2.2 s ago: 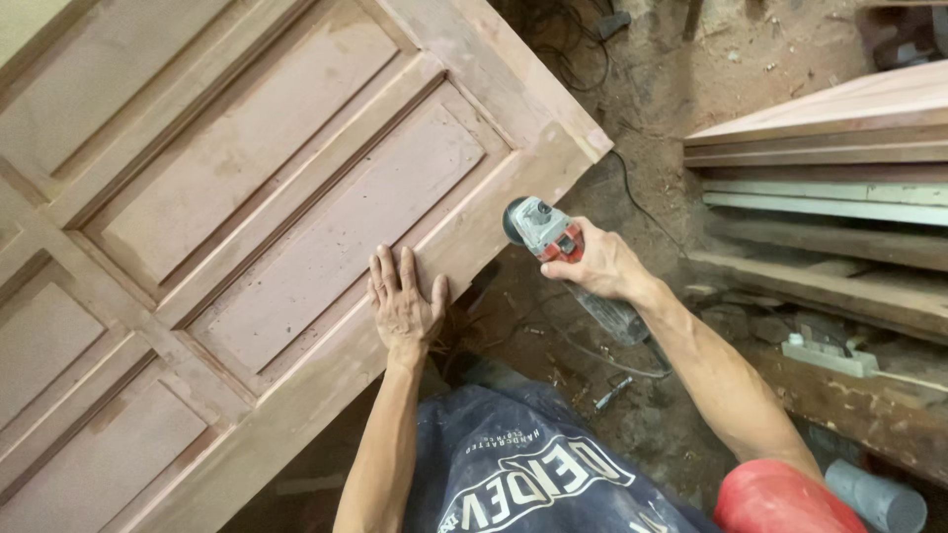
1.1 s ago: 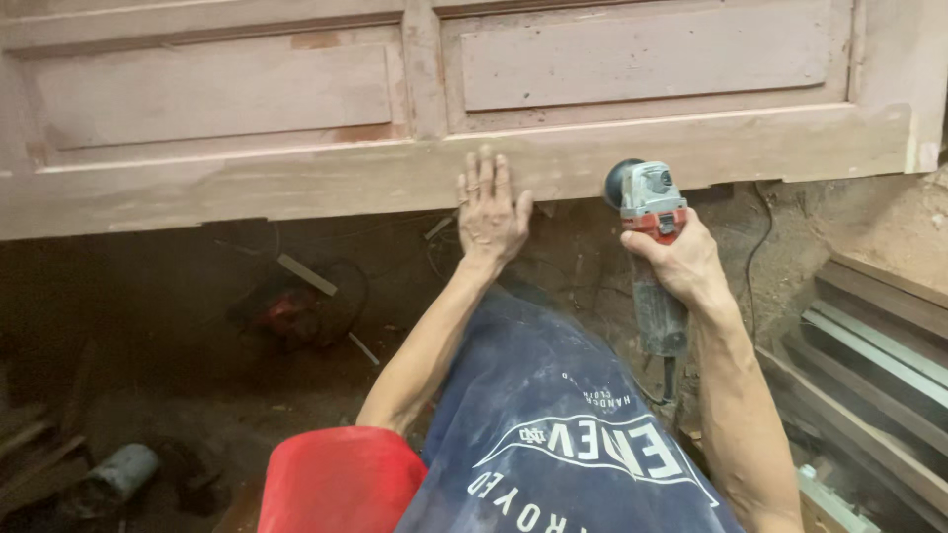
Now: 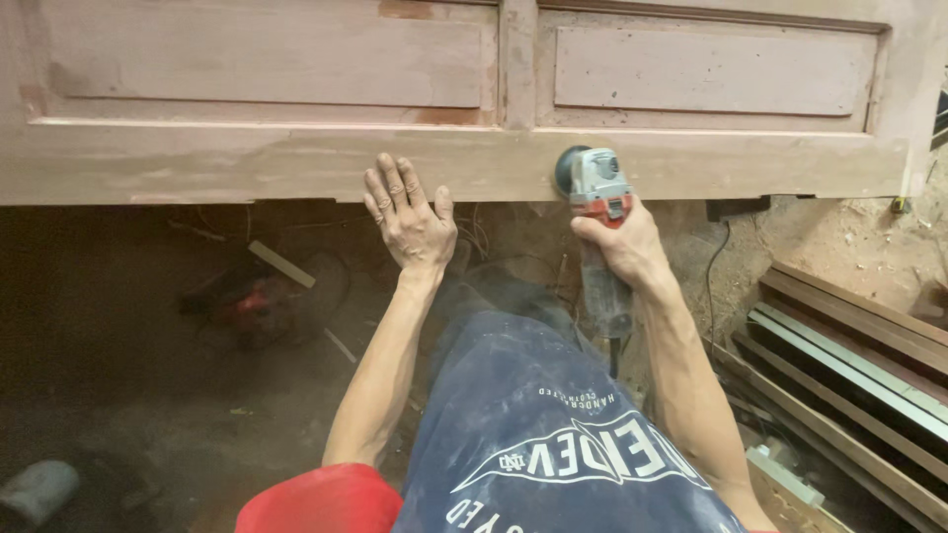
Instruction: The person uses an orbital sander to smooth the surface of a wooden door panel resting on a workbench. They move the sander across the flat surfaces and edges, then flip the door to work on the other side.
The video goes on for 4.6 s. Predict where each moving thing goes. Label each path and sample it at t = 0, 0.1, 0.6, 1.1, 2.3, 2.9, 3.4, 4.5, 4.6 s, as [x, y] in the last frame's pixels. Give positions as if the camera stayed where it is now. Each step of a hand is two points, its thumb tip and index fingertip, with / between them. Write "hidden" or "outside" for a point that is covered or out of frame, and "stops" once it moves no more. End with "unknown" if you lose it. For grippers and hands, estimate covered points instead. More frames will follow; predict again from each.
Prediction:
grey and red corded sander: [603, 237] [562, 231] [580, 240] [640, 237] [776, 266] outside outside outside outside
left hand: [443, 188]/[399, 156] [442, 189]/[400, 158] [446, 193]/[395, 158] [448, 190]/[400, 157] [631, 208]/[629, 187] [818, 150]/[790, 110] [826, 155]/[800, 114] [882, 10]/[851, 6] outside
right hand: [578, 226]/[598, 204] [534, 226]/[562, 199] [552, 242]/[578, 202] [620, 222]/[625, 205] [769, 252]/[771, 238] outside outside outside outside

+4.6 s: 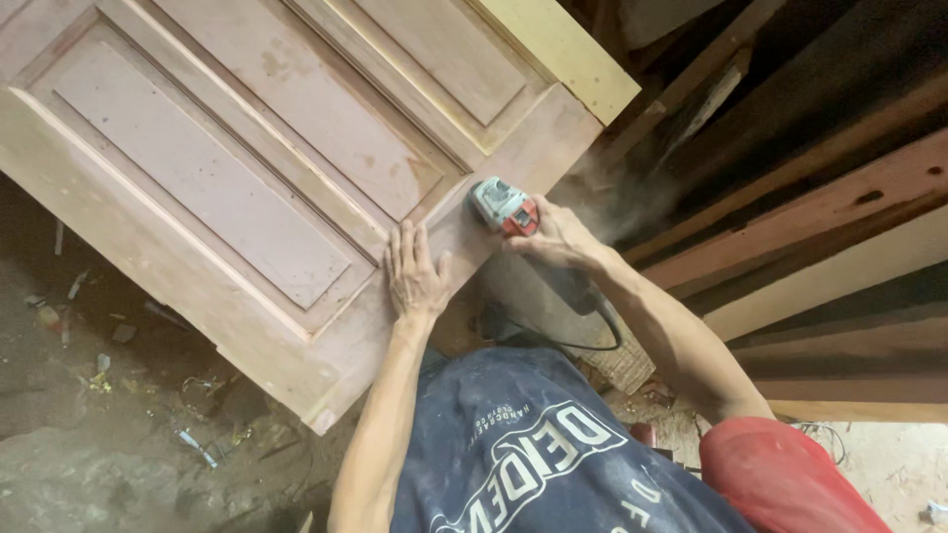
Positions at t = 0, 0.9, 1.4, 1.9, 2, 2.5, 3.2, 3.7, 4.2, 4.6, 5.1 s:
grey and red corded sander: [532, 234] [607, 122] [629, 143] [583, 200] [599, 189] [629, 131] [562, 188] [617, 123] [512, 223] [425, 329] [382, 393]
left hand: [447, 255]/[418, 225] [467, 217]/[427, 190] [468, 216]/[428, 189] [469, 217]/[430, 190] [471, 216]/[430, 188] [472, 218]/[429, 190] [472, 216]/[431, 188] [470, 216]/[426, 190] [446, 259]/[393, 241] [368, 359]/[316, 359] [302, 448]/[264, 464]
right hand: [510, 246]/[521, 208] [586, 114]/[596, 99] [603, 140]/[623, 120] [563, 206]/[580, 175] [574, 192]/[593, 170] [604, 128]/[622, 109] [547, 194]/[557, 158] [592, 122]/[602, 108] [487, 230]/[489, 209] [410, 351]/[421, 303] [371, 422]/[358, 368]

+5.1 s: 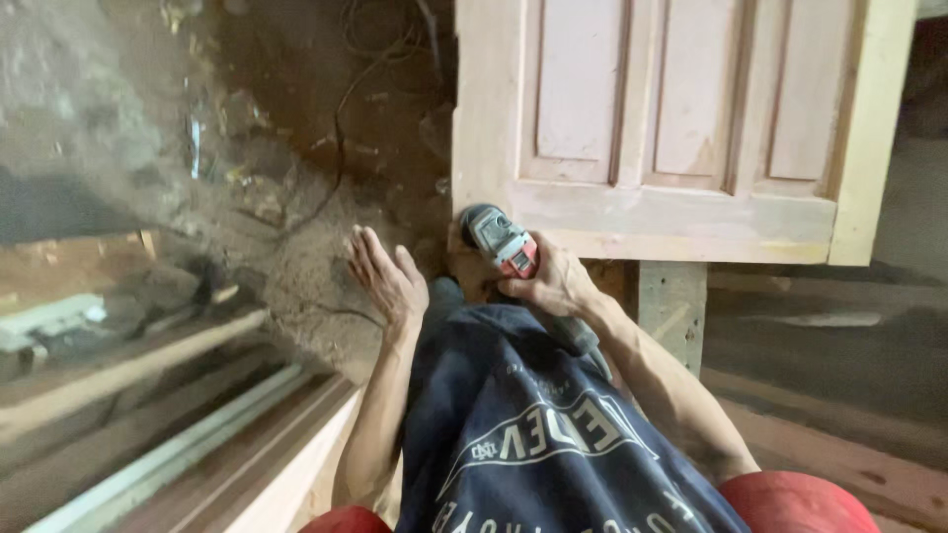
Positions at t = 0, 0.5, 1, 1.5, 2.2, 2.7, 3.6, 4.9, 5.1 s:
grey and red corded sander: [530, 278] [526, 189] [532, 276] [566, 271] [672, 272] [799, 286] [762, 297] [478, 230] [411, 200]
left hand: [402, 250]/[365, 231] [414, 273]/[386, 258] [421, 288]/[398, 274] [478, 256]/[463, 230] [581, 248]/[573, 207] [641, 250]/[635, 205] [752, 309]/[710, 303] [494, 314]/[463, 225] [431, 280]/[398, 203]
right hand: [507, 290]/[522, 243] [502, 209]/[504, 174] [510, 294]/[516, 245] [540, 279]/[558, 232] [659, 270]/[671, 251] [799, 271]/[795, 273] [801, 298]/[766, 272] [480, 234]/[479, 208] [400, 204]/[407, 179]

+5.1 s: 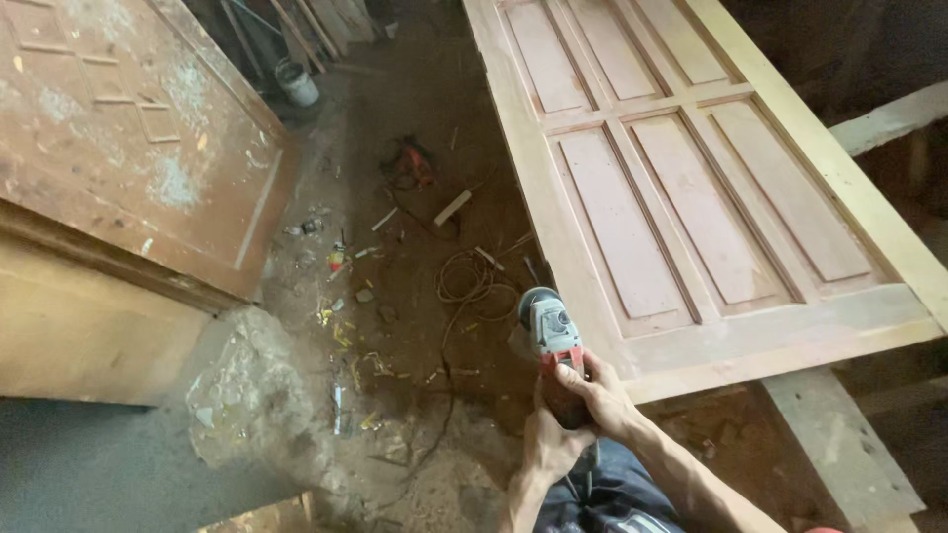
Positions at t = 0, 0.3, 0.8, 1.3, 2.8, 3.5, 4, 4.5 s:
grey and red corded sander: [563, 367] [505, 327] [533, 293] [482, 264] [347, 28] outside outside outside
left hand: [600, 423]/[552, 374] [537, 376]/[506, 340] [537, 346]/[535, 309] [478, 314]/[468, 276] [327, 43]/[345, 55] outside outside outside
right hand: [559, 369]/[553, 355] [495, 331]/[497, 316] [521, 299]/[531, 286] [469, 264]/[478, 257] [341, 20]/[349, 23] outside outside outside

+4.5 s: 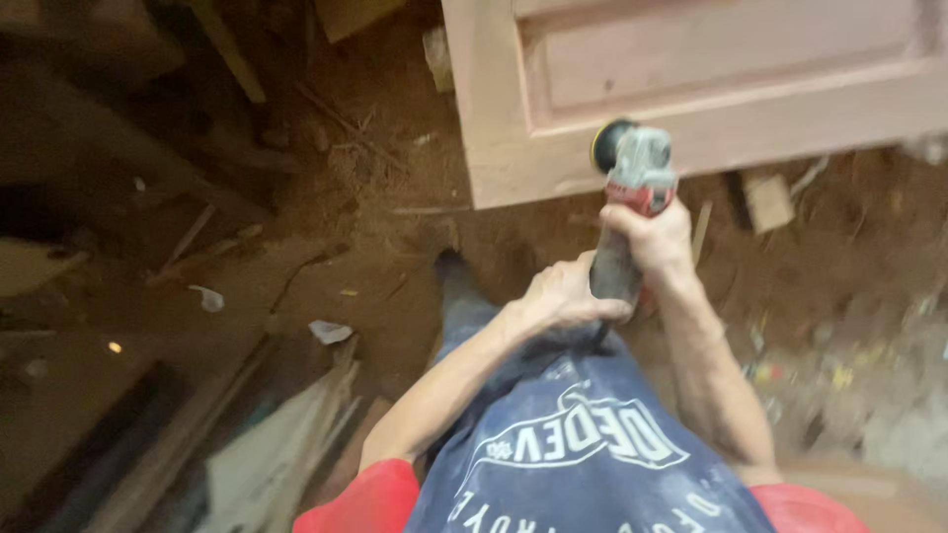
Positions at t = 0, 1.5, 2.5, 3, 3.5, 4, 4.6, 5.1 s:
grey and red corded sander: [630, 216] [510, 175] outside outside outside outside outside outside
left hand: [623, 313]/[600, 268] [425, 185]/[424, 170] outside outside outside outside outside [410, 38]/[399, 19]
right hand: [609, 212]/[618, 193] [481, 171]/[523, 143] outside outside outside outside outside outside

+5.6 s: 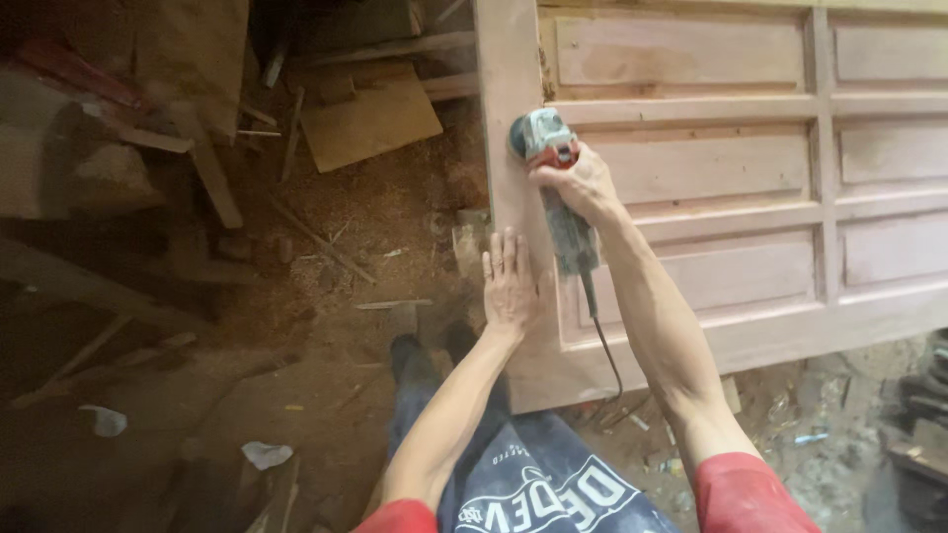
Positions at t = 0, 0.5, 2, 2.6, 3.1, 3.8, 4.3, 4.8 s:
grey and red corded sander: [560, 185] [634, 162] [553, 431] [617, 439] [666, 444] [599, 449] [565, 489] [512, 450]
left hand: [545, 273]/[517, 235] [553, 271]/[523, 229] [506, 286]/[497, 260] [556, 342]/[527, 259] [549, 351]/[526, 262] [549, 344]/[526, 258] [565, 343]/[584, 302] [569, 339]/[589, 298]
right hand: [533, 177]/[543, 160] [616, 141]/[624, 132] [524, 429]/[553, 391] [596, 436]/[622, 418] [648, 434]/[671, 417] [589, 442]/[609, 422] [594, 484]/[572, 454] [535, 447]/[517, 424]

